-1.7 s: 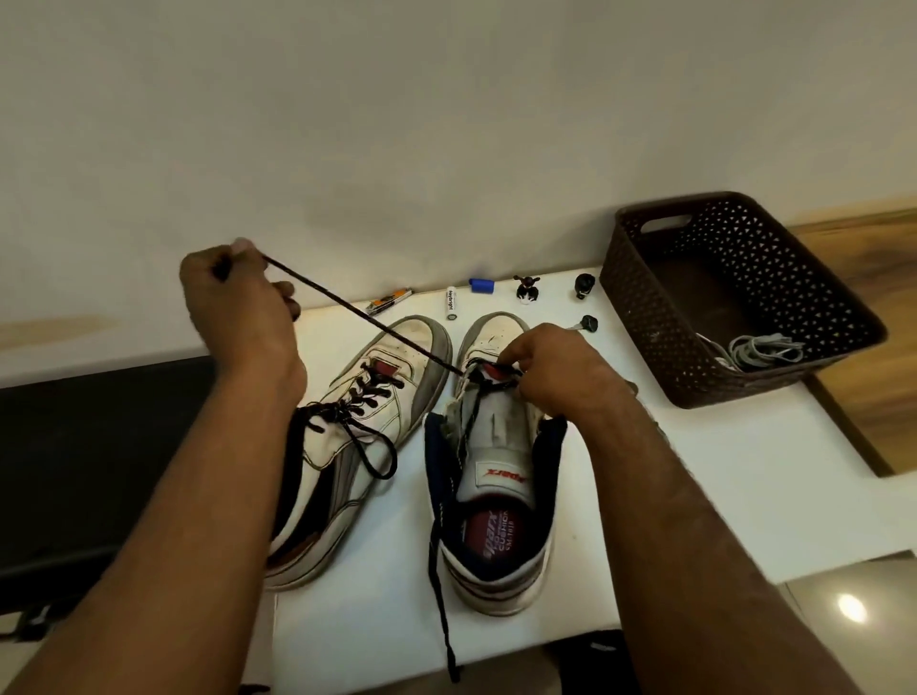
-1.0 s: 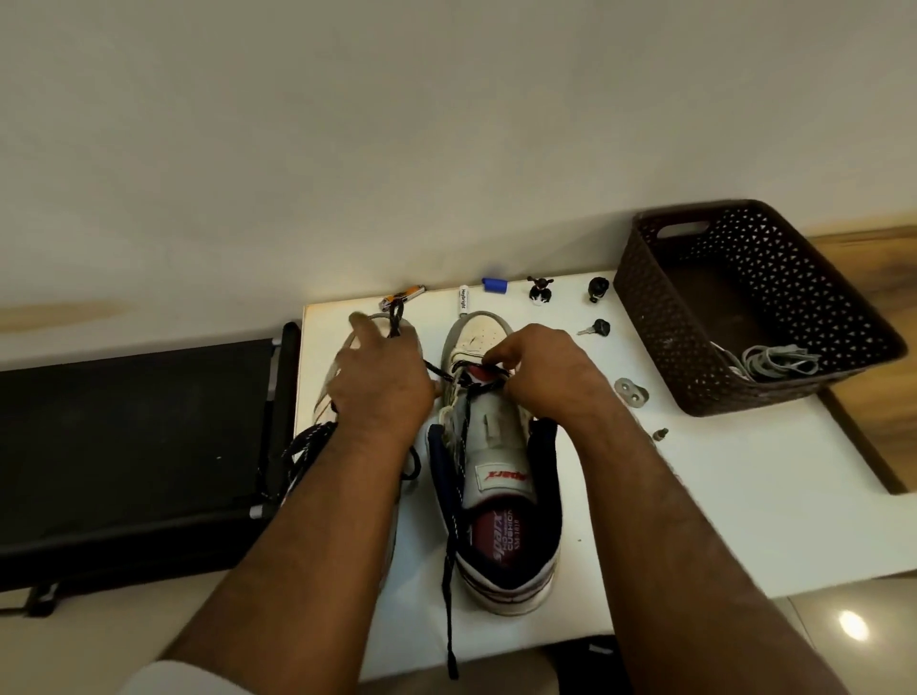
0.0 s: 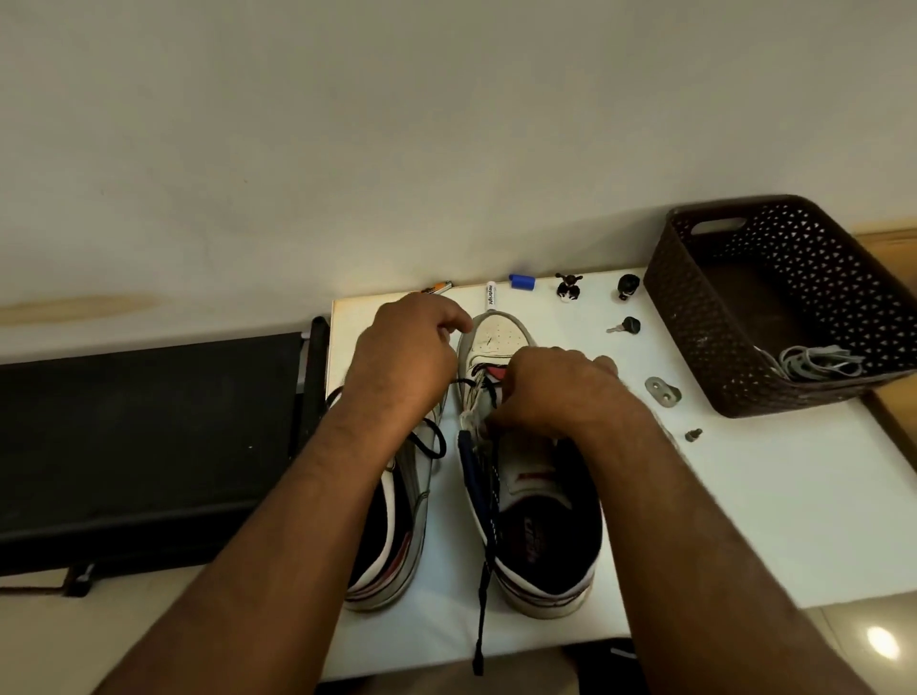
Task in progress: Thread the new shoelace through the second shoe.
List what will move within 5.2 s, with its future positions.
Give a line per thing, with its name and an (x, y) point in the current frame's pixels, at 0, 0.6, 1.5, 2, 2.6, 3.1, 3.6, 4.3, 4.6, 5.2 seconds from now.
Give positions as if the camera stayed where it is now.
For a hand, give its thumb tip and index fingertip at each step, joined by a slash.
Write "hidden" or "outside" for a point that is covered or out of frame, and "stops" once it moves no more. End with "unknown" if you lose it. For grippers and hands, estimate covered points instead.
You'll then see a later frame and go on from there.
loose black shoelace: (470, 384) (535, 389) (528, 302) (515, 316) (505, 374) (511, 371) (513, 368) (517, 372) (515, 376) (560, 346)
left hand: (435, 324)/(473, 316) (509, 343)/(532, 315) (492, 305)/(487, 308) (463, 317)/(461, 312) (507, 367)/(506, 370) (509, 373)/(512, 371) (510, 369)/(515, 370) (516, 378)/(517, 375) (509, 392)/(513, 370) (509, 395)/(510, 372)
right hand: (467, 409)/(505, 384) (514, 318)/(512, 320) (546, 300)/(554, 302) (562, 304)/(569, 309) (510, 385)/(542, 383) (534, 380)/(530, 378) (536, 382)/(531, 377) (535, 379)/(528, 381) (577, 301)/(569, 295) (674, 240)/(684, 234)

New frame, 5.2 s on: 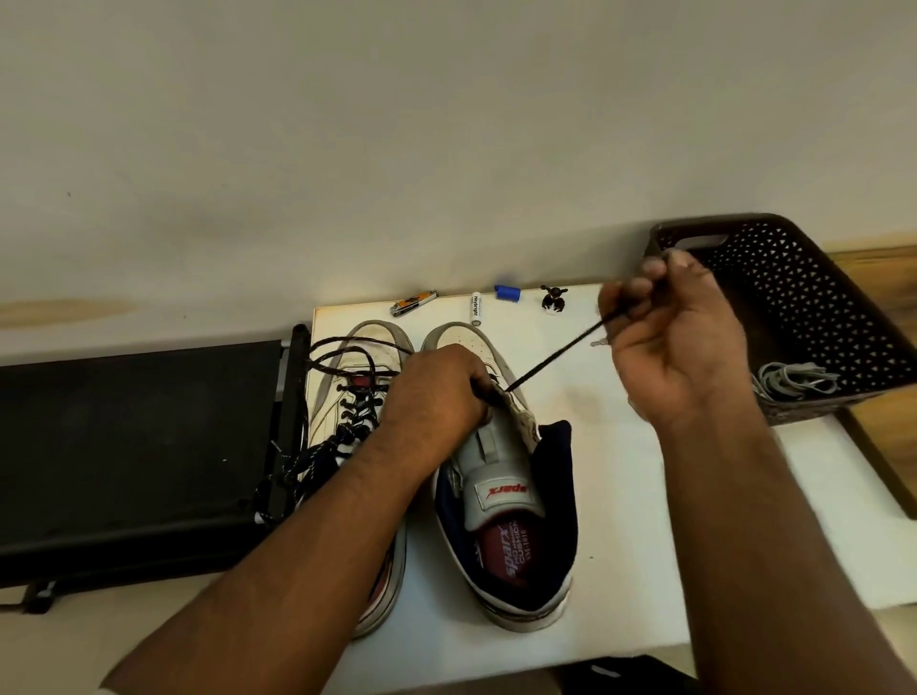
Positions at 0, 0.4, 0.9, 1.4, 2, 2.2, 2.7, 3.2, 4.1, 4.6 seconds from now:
white and grey sneaker, partly laced: (503, 476) (502, 478) (499, 478) (505, 473) (505, 473) (505, 473) (505, 473) (505, 473) (485, 468) (481, 467)
loose black shoelace: (545, 363) (510, 380) (493, 385) (491, 387) (488, 387) (494, 387) (492, 385) (492, 384) (468, 383) (460, 380)
left hand: (493, 411)/(494, 387) (484, 394)/(482, 369) (459, 398)/(470, 340) (426, 338)/(431, 319) (442, 394)/(455, 386) (444, 379)/(458, 385) (447, 375)/(458, 374) (456, 369)/(460, 368) (456, 390)/(450, 389) (446, 374)/(442, 381)
right hand: (658, 260)/(668, 255) (511, 357)/(507, 379) (512, 398)/(504, 386) (508, 387)/(509, 362) (516, 365)/(523, 379) (532, 337)/(520, 347) (528, 390)/(518, 373) (517, 369)/(535, 350) (480, 386)/(468, 372) (459, 384)/(464, 372)

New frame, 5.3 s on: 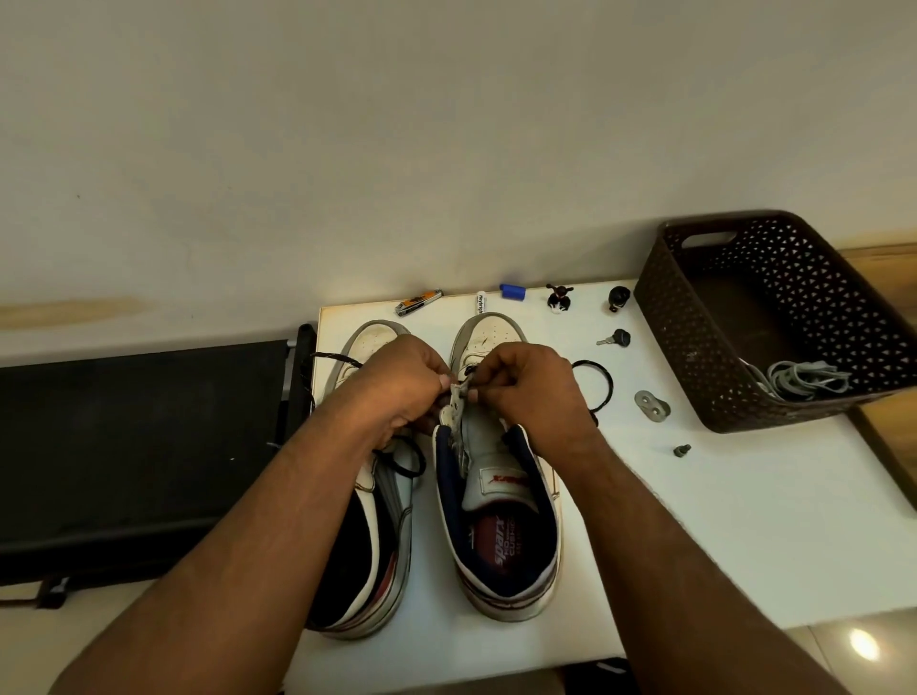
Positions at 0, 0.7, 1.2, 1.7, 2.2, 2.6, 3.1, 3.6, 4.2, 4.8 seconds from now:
loose black shoelace: (468, 381) (428, 348) (462, 361) (462, 383) (445, 385) (457, 372) (443, 395) (456, 391) (474, 381) (443, 260)
left hand: (442, 381)/(455, 392) (358, 279)/(361, 265) (450, 311)/(456, 331) (455, 386)/(462, 381) (463, 342)/(453, 300) (439, 358)/(432, 368) (420, 381)/(386, 396) (421, 316)/(438, 311) (451, 354)/(455, 308) (348, 203)/(358, 183)
right hand: (468, 392)/(473, 382) (468, 397)/(457, 378) (480, 391)/(467, 369) (478, 391)/(468, 369) (485, 388)/(472, 372) (486, 391)/(473, 369) (511, 393)/(490, 357) (499, 385)/(519, 380) (496, 349)/(502, 357) (516, 289)/(503, 295)

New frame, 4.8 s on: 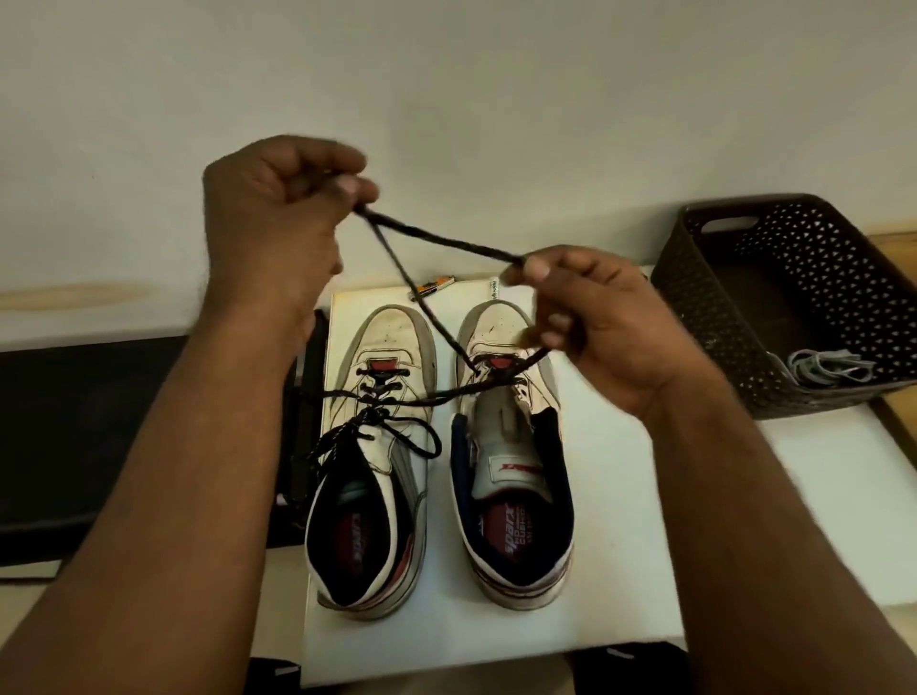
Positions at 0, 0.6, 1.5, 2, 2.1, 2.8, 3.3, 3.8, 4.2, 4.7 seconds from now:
loose black shoelace: (444, 244) (474, 334) (507, 365) (503, 370) (505, 370) (502, 369) (503, 371) (507, 371) (530, 379) (539, 374)
left hand: (346, 185)/(356, 163) (420, 335)/(426, 300) (509, 369)/(513, 364) (498, 382)/(505, 377) (500, 381)/(505, 376) (497, 379)/(505, 382) (500, 378)/(506, 374) (514, 377)/(516, 372) (502, 396)/(496, 363) (509, 385)/(525, 371)
right hand: (519, 274)/(506, 280) (529, 335)/(534, 339) (529, 382)/(527, 383) (522, 378)/(522, 377) (524, 380)/(523, 376) (518, 375)/(527, 372) (518, 375)/(529, 372) (530, 373)/(528, 371) (618, 359)/(619, 359) (629, 346)/(630, 348)

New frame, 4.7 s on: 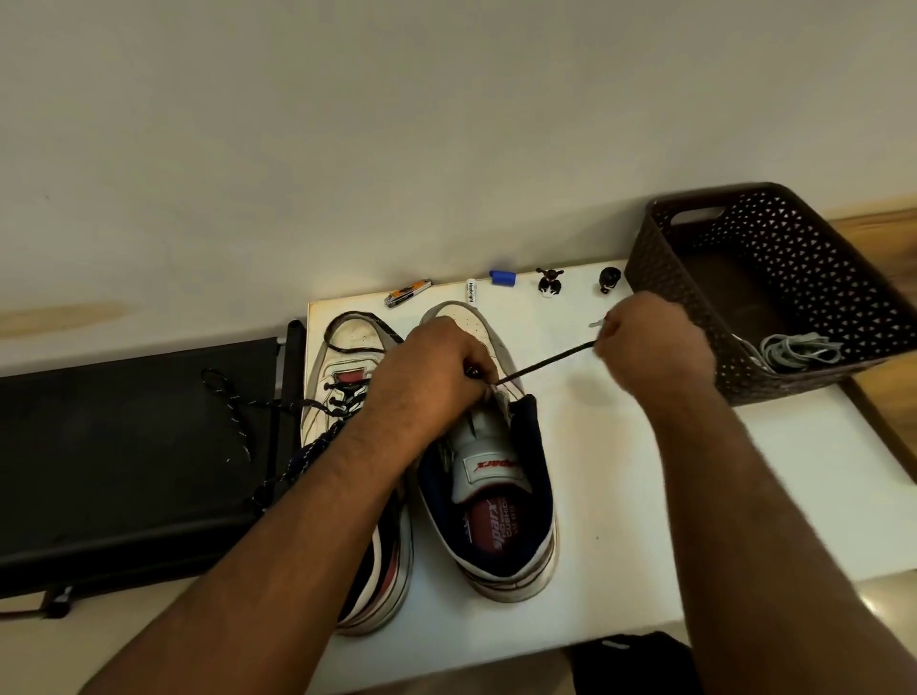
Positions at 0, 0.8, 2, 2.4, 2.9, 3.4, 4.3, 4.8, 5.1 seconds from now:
loose black shoelace: (519, 373) (480, 374) (475, 376) (491, 369) (494, 304) (480, 316) (463, 362) (468, 373) (456, 379)
left hand: (488, 385)/(504, 370) (476, 400)/(477, 326) (430, 385)/(441, 376) (440, 355)/(450, 320) (435, 313)/(448, 317) (418, 338)/(438, 326) (433, 357)/(428, 355) (464, 379)/(448, 387) (432, 410)/(444, 403)
right hand: (605, 340)/(606, 341) (506, 381)/(503, 379) (520, 378)/(506, 377) (501, 290)/(508, 260) (567, 285)/(566, 267) (533, 304)/(536, 313) (490, 364)/(473, 359) (471, 348)/(469, 343) (468, 370)/(461, 364)

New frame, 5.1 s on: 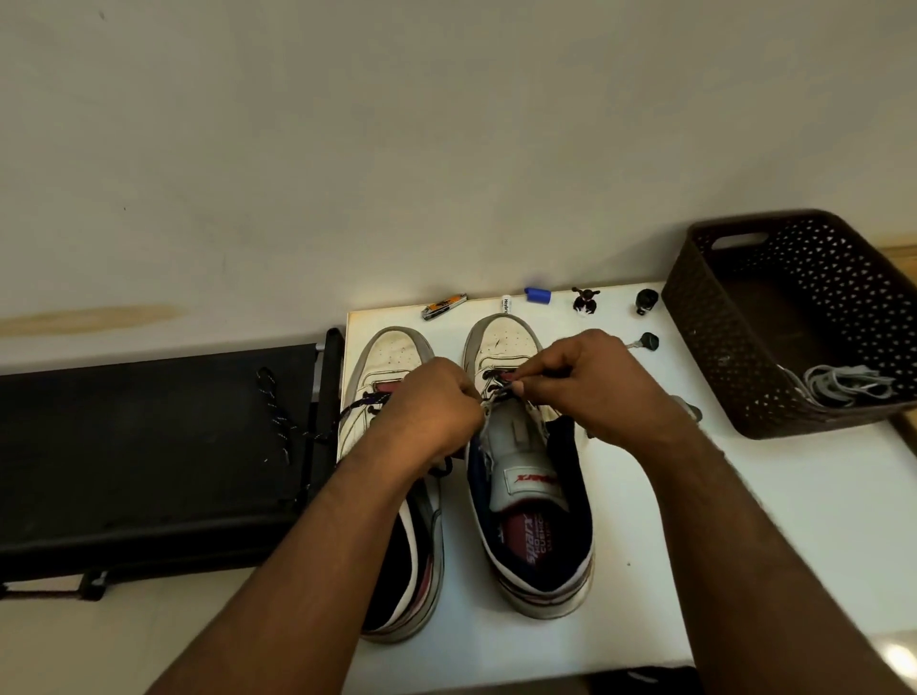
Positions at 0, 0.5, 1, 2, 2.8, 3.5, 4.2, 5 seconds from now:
white and grey sneaker, partly laced: (526, 467) (523, 457) (527, 449) (544, 446) (537, 446) (536, 448) (537, 451) (524, 454)
loose black shoelace: (500, 388) (500, 381) (499, 378) (508, 375) (480, 384) (371, 368) (464, 385) (455, 364)
left hand: (474, 417)/(485, 412) (475, 412)/(482, 393) (473, 402)/(483, 388) (483, 383)/(500, 387) (488, 330)/(482, 344) (110, 274)/(107, 291) (441, 372)/(434, 375) (462, 294)/(429, 252)
right hand: (512, 380)/(505, 374) (512, 388)/(505, 391) (505, 389)/(501, 393) (508, 385)/(506, 388) (508, 389)/(488, 371) (503, 394)/(489, 380) (504, 396)/(491, 380) (511, 412)/(503, 377)

